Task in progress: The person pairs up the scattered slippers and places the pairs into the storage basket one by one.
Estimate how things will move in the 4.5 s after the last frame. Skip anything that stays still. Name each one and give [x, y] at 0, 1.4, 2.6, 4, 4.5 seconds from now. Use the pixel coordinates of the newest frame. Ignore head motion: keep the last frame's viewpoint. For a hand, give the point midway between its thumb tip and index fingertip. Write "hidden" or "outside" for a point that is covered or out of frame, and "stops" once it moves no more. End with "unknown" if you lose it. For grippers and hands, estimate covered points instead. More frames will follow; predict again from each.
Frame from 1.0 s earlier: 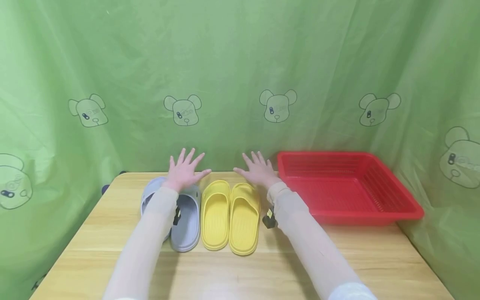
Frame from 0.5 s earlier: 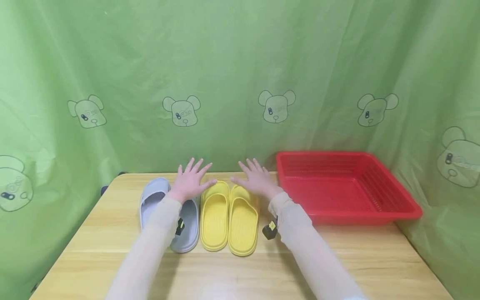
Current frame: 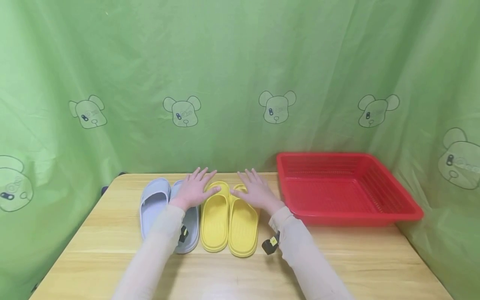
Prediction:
yellow slipper: [215, 217] [215, 217] [215, 216] [212, 204] [211, 200]
left hand: [230, 178] [237, 190] [237, 187] [228, 179] [223, 178]
right hand: [247, 180] [248, 192] [248, 190] [250, 186] [252, 186]

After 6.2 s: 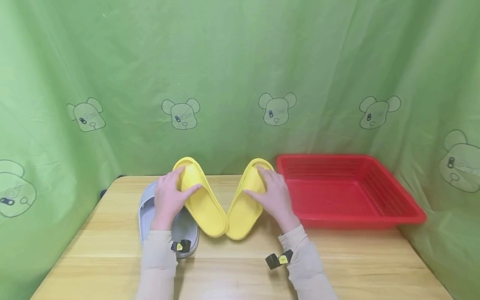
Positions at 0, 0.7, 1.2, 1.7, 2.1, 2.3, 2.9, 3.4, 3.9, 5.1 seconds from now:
yellow slipper: [200, 197] [193, 193] [182, 190] [181, 188] [185, 188] [188, 187] [194, 185] [193, 186] [196, 184] [204, 183]
yellow slipper: [249, 199] [253, 191] [256, 183] [254, 182] [252, 182] [252, 182] [250, 182] [250, 182] [248, 182] [252, 178]
left hand: [206, 175] [193, 172] [181, 172] [181, 172] [183, 173] [186, 174] [193, 176] [195, 175] [196, 175] [205, 179]
right hand: [262, 177] [272, 172] [280, 168] [281, 167] [278, 167] stops

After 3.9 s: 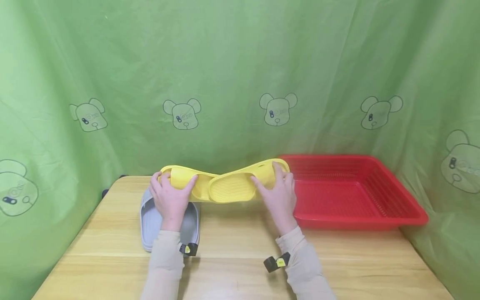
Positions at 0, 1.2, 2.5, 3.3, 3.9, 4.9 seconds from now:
yellow slipper: [197, 184] [204, 183] [209, 186] [202, 187] [199, 188] [198, 192]
yellow slipper: [249, 182] [253, 179] [244, 181] [232, 181] [227, 184] [227, 191]
left hand: [196, 175] [206, 179] [208, 182] [200, 182] [196, 182] [194, 185]
right hand: [274, 169] [277, 168] [260, 176] [250, 180] [248, 186] [250, 190]

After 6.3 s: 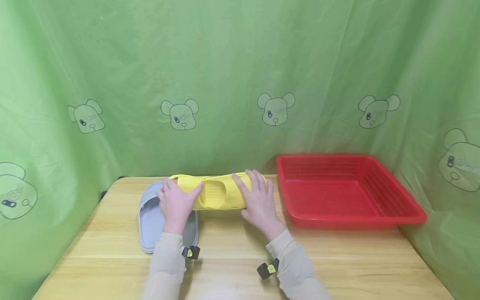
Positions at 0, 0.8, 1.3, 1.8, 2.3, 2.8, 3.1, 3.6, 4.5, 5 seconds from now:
yellow slipper: [205, 192] [213, 189] [214, 188] stops
yellow slipper: [231, 191] [240, 188] [243, 186] stops
left hand: [201, 181] [208, 181] [210, 187] stops
right hand: [252, 191] [260, 189] [264, 187] [266, 187] [266, 187] [266, 186] [266, 186] [266, 186] [260, 187] [261, 187]

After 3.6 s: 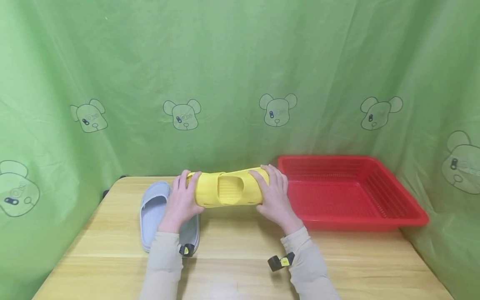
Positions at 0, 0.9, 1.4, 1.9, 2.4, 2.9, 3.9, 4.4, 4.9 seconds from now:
yellow slipper: [222, 188] [219, 188] [219, 188] [220, 189] [220, 190] [222, 190] [230, 185] [239, 181] [241, 177]
yellow slipper: [247, 187] [245, 186] [246, 187] [247, 188] [247, 188] [248, 189] [258, 184] [268, 180] [272, 178]
left hand: [214, 189] [211, 189] [211, 189] [212, 190] [212, 191] [214, 190] [222, 187] [225, 182] [226, 181]
right hand: [267, 187] [262, 187] [262, 188] [261, 187] [262, 186] [263, 187] [272, 182] [282, 179] [285, 178]

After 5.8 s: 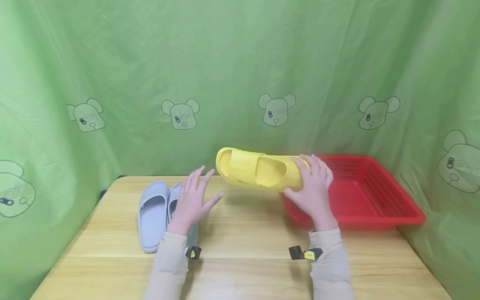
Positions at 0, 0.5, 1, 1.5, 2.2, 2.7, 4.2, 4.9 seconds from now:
yellow slipper: [256, 169] [265, 166] [273, 165] [283, 164] [296, 162] [306, 161] [324, 164] [325, 166]
yellow slipper: [288, 173] [298, 171] [306, 170] [318, 168] [334, 166] [346, 164] [365, 164] [364, 165]
left hand: [230, 181] [237, 185] [248, 190] [257, 194] [273, 200] [286, 205] [309, 211] [314, 208]
right hand: [299, 173] [309, 171] [318, 170] [328, 168] [343, 166] [352, 165] [371, 162] [371, 162]

